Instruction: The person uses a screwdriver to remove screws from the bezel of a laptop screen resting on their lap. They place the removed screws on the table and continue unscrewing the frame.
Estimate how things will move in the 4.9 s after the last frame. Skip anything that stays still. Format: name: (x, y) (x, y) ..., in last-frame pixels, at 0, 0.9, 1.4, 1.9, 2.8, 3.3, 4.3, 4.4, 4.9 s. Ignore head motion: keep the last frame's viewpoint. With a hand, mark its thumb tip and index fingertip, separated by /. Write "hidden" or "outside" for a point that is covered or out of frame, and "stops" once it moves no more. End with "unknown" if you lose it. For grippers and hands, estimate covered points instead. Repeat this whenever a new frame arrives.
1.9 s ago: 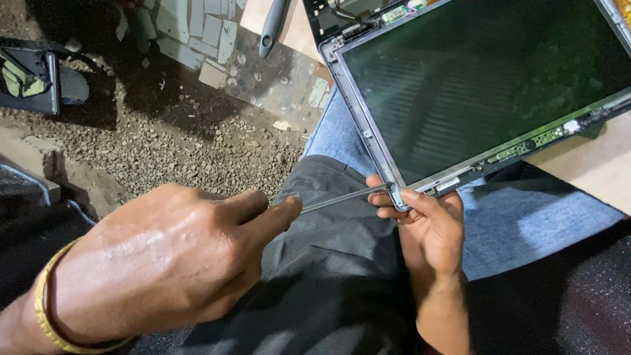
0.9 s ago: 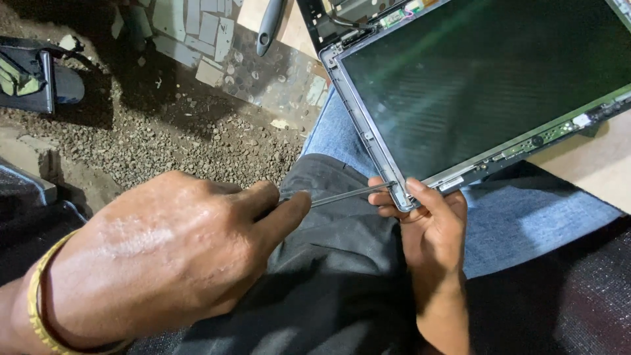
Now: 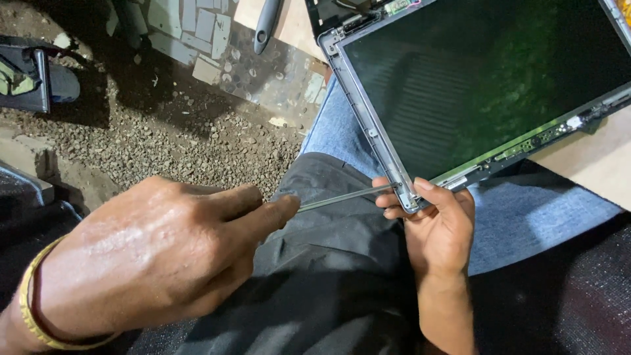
blue-handled screwdriver: (299, 209) (301, 212) (303, 212) (300, 213) (300, 212) (306, 211) (314, 210) (314, 211) (323, 212)
left hand: (252, 242)/(291, 198) (254, 248)/(294, 201) (258, 251)/(297, 199) (255, 251)/(293, 203) (256, 258)/(295, 199) (266, 256)/(298, 202) (273, 250)/(304, 202) (271, 252)/(305, 200) (266, 262)/(312, 200)
right hand: (419, 187)/(408, 201) (421, 191)/(416, 202) (423, 190)/(417, 204) (424, 189)/(420, 207) (423, 188)/(408, 205) (423, 190)/(416, 207) (426, 191)/(419, 206) (428, 191)/(417, 204) (429, 189)/(414, 208)

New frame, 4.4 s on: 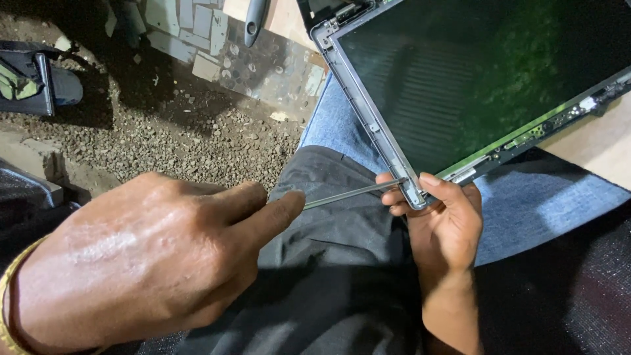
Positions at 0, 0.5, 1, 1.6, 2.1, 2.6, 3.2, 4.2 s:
blue-handled screwdriver: (305, 206) (313, 207) (321, 208) (341, 188) (346, 184) (338, 185) (349, 187) (341, 174)
disassembled laptop with exposed screen: (488, 57) (490, 56) (488, 57) (483, 56) (479, 59) (483, 58) (500, 45) (490, 55)
left hand: (261, 249)/(295, 195) (257, 259)/(302, 195) (283, 243)/(320, 202) (332, 205)/(336, 182) (335, 201)/(341, 181) (326, 205)/(335, 182) (331, 210)/(344, 187) (327, 195)/(337, 178)
right hand: (426, 181)/(414, 196) (427, 180)/(412, 200) (423, 174)/(405, 195) (418, 156)/(402, 168) (419, 155)/(404, 167) (426, 163)/(437, 186) (435, 155)/(423, 153) (425, 173)/(423, 173)

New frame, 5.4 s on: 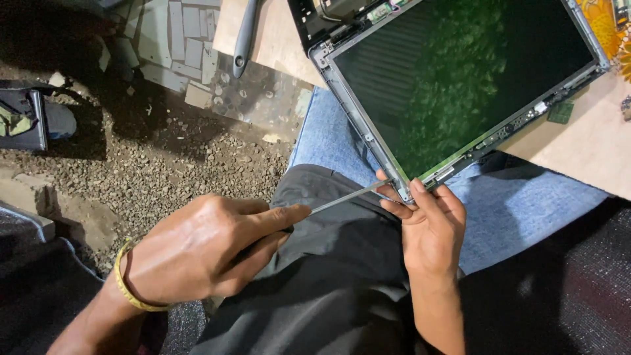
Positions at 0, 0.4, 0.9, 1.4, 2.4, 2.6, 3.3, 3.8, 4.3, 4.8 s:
blue-handled screwdriver: (312, 212) (315, 210) (318, 210) (321, 211) (337, 221) (331, 227) (345, 225) (342, 204) (343, 203) (333, 185)
disassembled laptop with exposed screen: (461, 72) (463, 74) (463, 76) (468, 80) (468, 82) (471, 83) (475, 81) (467, 74) (467, 65) (475, 55)
left hand: (279, 237)/(310, 210) (283, 237)/(313, 205) (282, 237)/(313, 206) (286, 239)/(315, 208) (298, 268)/(328, 219) (306, 264)/(319, 218) (338, 240)/(329, 237) (346, 221)/(332, 211) (346, 221)/(333, 214) (345, 203)/(321, 196)
right hand: (413, 186)/(434, 212) (410, 186)/(422, 207) (410, 186)/(424, 212) (402, 192)/(401, 177) (405, 192)/(404, 182) (411, 193)/(408, 188) (418, 185)/(423, 196) (406, 173)/(409, 165) (402, 166)/(405, 158) (401, 155)/(401, 150)

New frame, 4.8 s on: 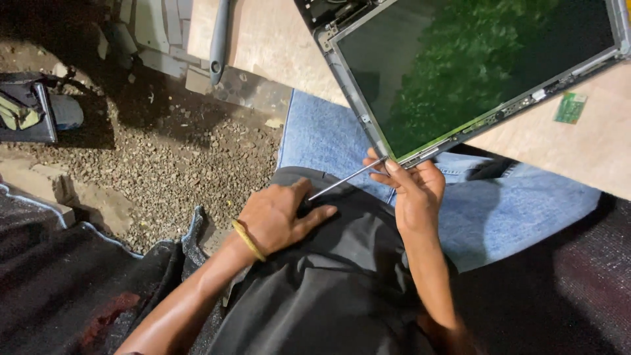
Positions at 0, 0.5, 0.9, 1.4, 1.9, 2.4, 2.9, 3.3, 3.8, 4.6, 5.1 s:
blue-handled screwdriver: (319, 193) (320, 192) (321, 185) (322, 188) (323, 187) (328, 185) (353, 173) (313, 197) (316, 191) (320, 188) (324, 188)
disassembled laptop with exposed screen: (468, 54) (473, 52) (474, 48) (477, 44) (480, 44) (488, 39) (465, 46) (467, 48) (470, 48) (476, 43) (480, 42)
left hand: (330, 213)/(308, 203) (307, 211)/(315, 199) (310, 209)/(294, 191) (309, 215)/(300, 197) (312, 213)/(311, 196) (311, 204)/(314, 196) (342, 204)/(337, 195) (301, 218)/(297, 207) (301, 211)/(297, 203) (306, 214)/(304, 193) (309, 214)/(312, 186)
right hand: (389, 162)/(389, 155) (400, 156)/(390, 153) (399, 156)/(393, 156) (399, 152)/(393, 155) (400, 153)/(393, 153) (405, 150)/(400, 149) (387, 157)/(383, 150) (395, 153)/(392, 157) (395, 155)/(390, 157) (396, 152)/(388, 151) (402, 150)/(394, 151)

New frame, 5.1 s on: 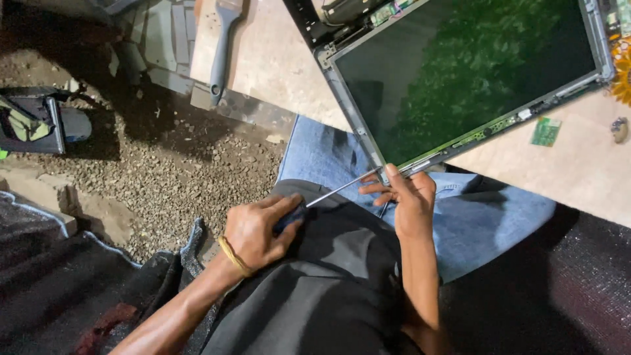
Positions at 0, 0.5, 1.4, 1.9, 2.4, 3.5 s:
blue-handled screwdriver: (315, 201) (321, 202) (320, 200) (320, 201) (317, 188) (327, 200)
disassembled laptop with exposed screen: (461, 69) (465, 69) (469, 66) (471, 65) stops
left hand: (300, 225)/(304, 199) (311, 219)/(306, 222) (306, 214)/(302, 230) (307, 217)/(295, 229) (300, 202)/(302, 194) (319, 221)/(322, 216)
right hand: (391, 167)/(384, 167) (392, 167)/(385, 173) (398, 154)/(390, 167) stops

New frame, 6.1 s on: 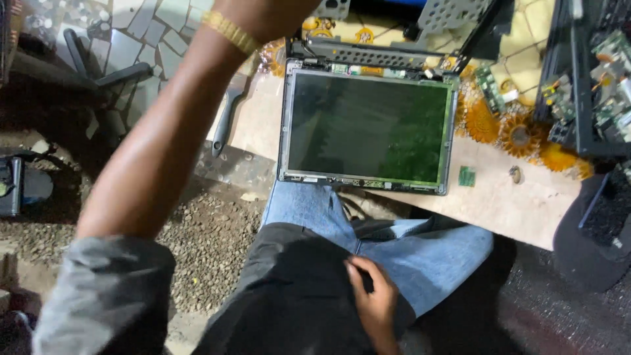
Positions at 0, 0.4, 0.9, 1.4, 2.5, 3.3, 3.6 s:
blue-handled screwdriver: hidden (289, 105) (373, 237) (356, 219) (359, 213) stops
small metal magnet piece: (516, 175) (516, 175) (516, 175) (516, 175) (516, 175) (504, 186) (501, 187)
left hand: (329, 9)/(311, 9) (307, 136)/(303, 140) (369, 248)/(378, 237) (349, 242)/(353, 232) (354, 233)/(356, 227) stops
right hand: (351, 268)/(349, 261) (368, 285)/(360, 271) (359, 235)/(355, 237) (488, 219)/(496, 212) (513, 184)/(523, 180) (524, 185)/(525, 185) (518, 182)/(520, 183)

